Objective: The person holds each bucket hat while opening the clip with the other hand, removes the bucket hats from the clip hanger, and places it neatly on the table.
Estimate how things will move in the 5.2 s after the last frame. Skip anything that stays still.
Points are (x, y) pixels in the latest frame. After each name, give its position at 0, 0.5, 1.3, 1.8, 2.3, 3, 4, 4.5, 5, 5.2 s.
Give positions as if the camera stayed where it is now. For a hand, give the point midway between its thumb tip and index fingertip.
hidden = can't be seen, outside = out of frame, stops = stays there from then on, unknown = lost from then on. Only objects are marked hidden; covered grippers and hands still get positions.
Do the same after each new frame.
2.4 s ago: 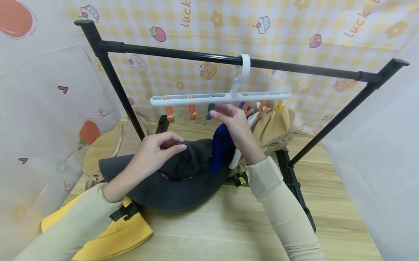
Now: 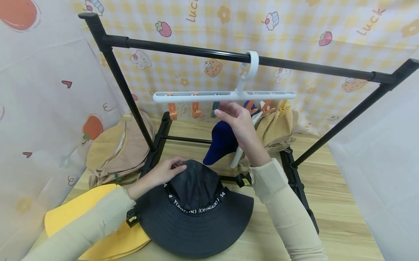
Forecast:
black wide-brim bucket hat: (194, 208) (194, 209) (171, 217) (172, 216) (176, 214) (180, 217) stops
blue bucket hat: (221, 141) (221, 141) (221, 141) (221, 141) (221, 141) (221, 141) (215, 146) (207, 138) (207, 140) (206, 144)
white clip hanger: (236, 96) (235, 96) (235, 96) (234, 95) (234, 95) (234, 96) (229, 95) (223, 89) stops
left hand: (183, 167) (163, 191) (139, 203) (142, 194) (181, 205) (192, 213) (222, 119) (216, 120) (217, 121) (221, 120)

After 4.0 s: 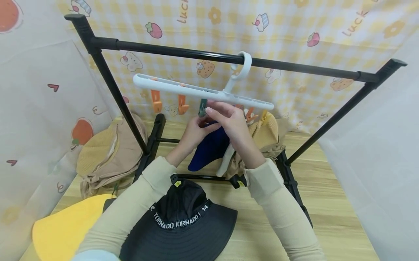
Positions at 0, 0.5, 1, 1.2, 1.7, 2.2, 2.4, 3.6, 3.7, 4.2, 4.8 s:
blue bucket hat: (210, 147) (203, 139) (203, 142) (203, 145) (206, 148) (206, 148) (205, 150) (193, 154) (191, 156) (184, 168) (177, 180)
white clip hanger: (223, 96) (216, 90) (217, 92) (217, 92) (217, 92) (216, 92) (216, 94) (215, 92) stops
left hand: (216, 120) (209, 121) (211, 122) (215, 121) (219, 118) (219, 119) (218, 120) (196, 131) (191, 132) (179, 149) (165, 165)
right hand: (206, 106) (235, 110) (229, 110) (228, 110) (228, 111) (228, 111) (228, 110) (226, 111) (226, 111) (225, 110) (219, 124)

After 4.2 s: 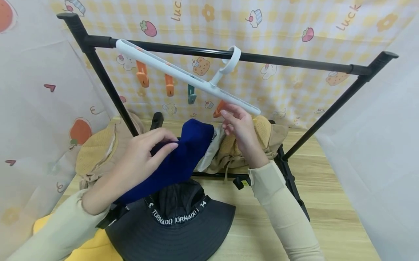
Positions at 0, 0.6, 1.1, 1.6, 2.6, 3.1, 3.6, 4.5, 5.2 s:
blue bucket hat: (175, 162) (168, 174) (188, 197) (229, 218) (252, 226) (245, 222) (246, 221) (243, 223) (243, 223)
white bucket hat: (211, 150) (211, 150) (211, 150) (211, 150) (211, 150) (211, 150) (211, 150) (231, 124) (205, 135)
left hand: (173, 144) (158, 161) (172, 180) (215, 192) (249, 208) (243, 200) (238, 200) (229, 123) (237, 107)
right hand: (220, 107) (214, 121) (216, 165) (259, 197) (285, 209) (279, 182) (264, 172) (249, 153) (239, 148)

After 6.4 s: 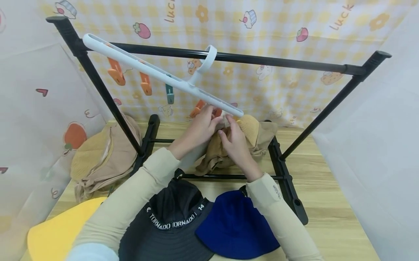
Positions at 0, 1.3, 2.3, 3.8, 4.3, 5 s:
white bucket hat: (196, 154) (195, 153) (200, 148) (199, 150) (186, 165) (261, 197)
right hand: (222, 122) (211, 134) (211, 136) (210, 142) (207, 147) (290, 170)

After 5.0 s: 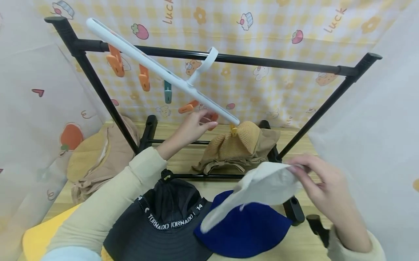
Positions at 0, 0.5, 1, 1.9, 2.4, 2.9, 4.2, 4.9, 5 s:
white bucket hat: (260, 188) (320, 212) (312, 219) (316, 225) stops
tan ruffled bucket hat: (239, 147) (239, 147) (239, 147) (239, 147) (239, 147) (243, 139) (242, 154) (237, 158) (236, 158)
left hand: (215, 119) (215, 119) (215, 118) (218, 117) (220, 116) (232, 115) (236, 126) (232, 133) (231, 133)
right hand: (287, 167) (348, 195) (321, 195) (315, 189) (281, 157) (250, 130) (239, 139) (233, 142) (232, 142)

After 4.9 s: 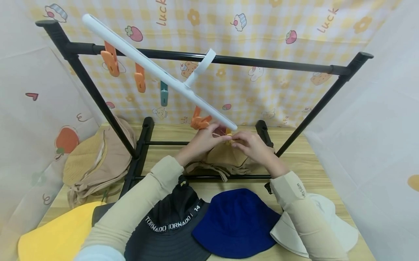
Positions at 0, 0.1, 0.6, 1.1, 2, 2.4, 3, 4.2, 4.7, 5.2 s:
tan ruffled bucket hat: (228, 159) (228, 159) (225, 159) (224, 160) (223, 161) (225, 158) (236, 155) (364, 172) (336, 155) (307, 150)
white clip hanger: (183, 88) (183, 89) (179, 87) (177, 85) (156, 80) (148, 81) (153, 86) (219, 97) (223, 94) (225, 93)
left hand: (228, 133) (227, 133) (223, 134) (219, 133) (198, 129) (191, 129) (203, 129) (223, 121) (182, 84) (195, 105)
right hand: (229, 143) (228, 143) (225, 143) (223, 145) (229, 155) (232, 147) (258, 137) (402, 150) (365, 134) (330, 140)

